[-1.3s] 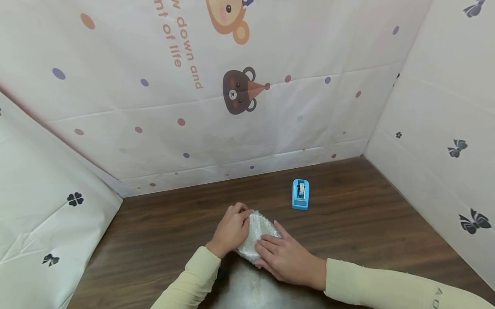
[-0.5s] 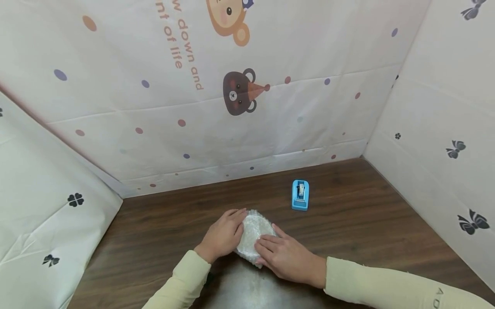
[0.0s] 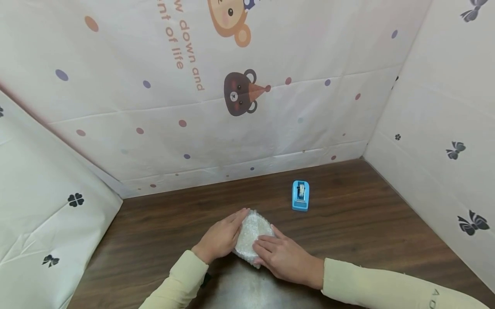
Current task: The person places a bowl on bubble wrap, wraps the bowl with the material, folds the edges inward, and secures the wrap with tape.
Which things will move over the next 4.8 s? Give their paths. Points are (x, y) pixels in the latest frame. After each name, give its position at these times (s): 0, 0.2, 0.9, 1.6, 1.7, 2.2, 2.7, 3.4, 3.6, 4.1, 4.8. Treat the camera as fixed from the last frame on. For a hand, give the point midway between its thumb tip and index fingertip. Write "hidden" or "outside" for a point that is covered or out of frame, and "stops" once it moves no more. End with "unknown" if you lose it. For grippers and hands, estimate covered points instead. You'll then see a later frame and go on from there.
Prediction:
left hand: (247, 220) (250, 224) (251, 235) stops
right hand: (254, 257) (255, 257) (256, 256) (275, 227) (280, 223) (298, 209) (304, 204) (305, 201) (306, 201) (306, 201) (303, 216)

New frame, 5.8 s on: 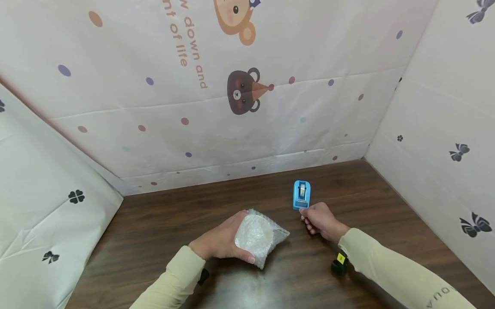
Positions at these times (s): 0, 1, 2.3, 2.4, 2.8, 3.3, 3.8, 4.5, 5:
piece of clear tape: (302, 208) (252, 213) (250, 216) (250, 216) (252, 215) hidden hidden hidden hidden
right hand: (304, 218) (256, 215) (253, 218) (254, 219) (260, 220) (252, 220) (264, 204) (306, 199) (305, 205)

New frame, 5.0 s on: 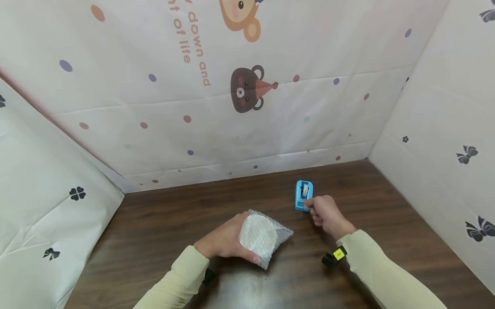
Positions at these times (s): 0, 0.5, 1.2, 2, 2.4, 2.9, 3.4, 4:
piece of clear tape: (306, 198) (305, 206) (275, 209) (255, 219) (256, 221) (260, 217) hidden hidden
right hand: (307, 206) (308, 217) (278, 213) (259, 224) (260, 222) (268, 219) stops

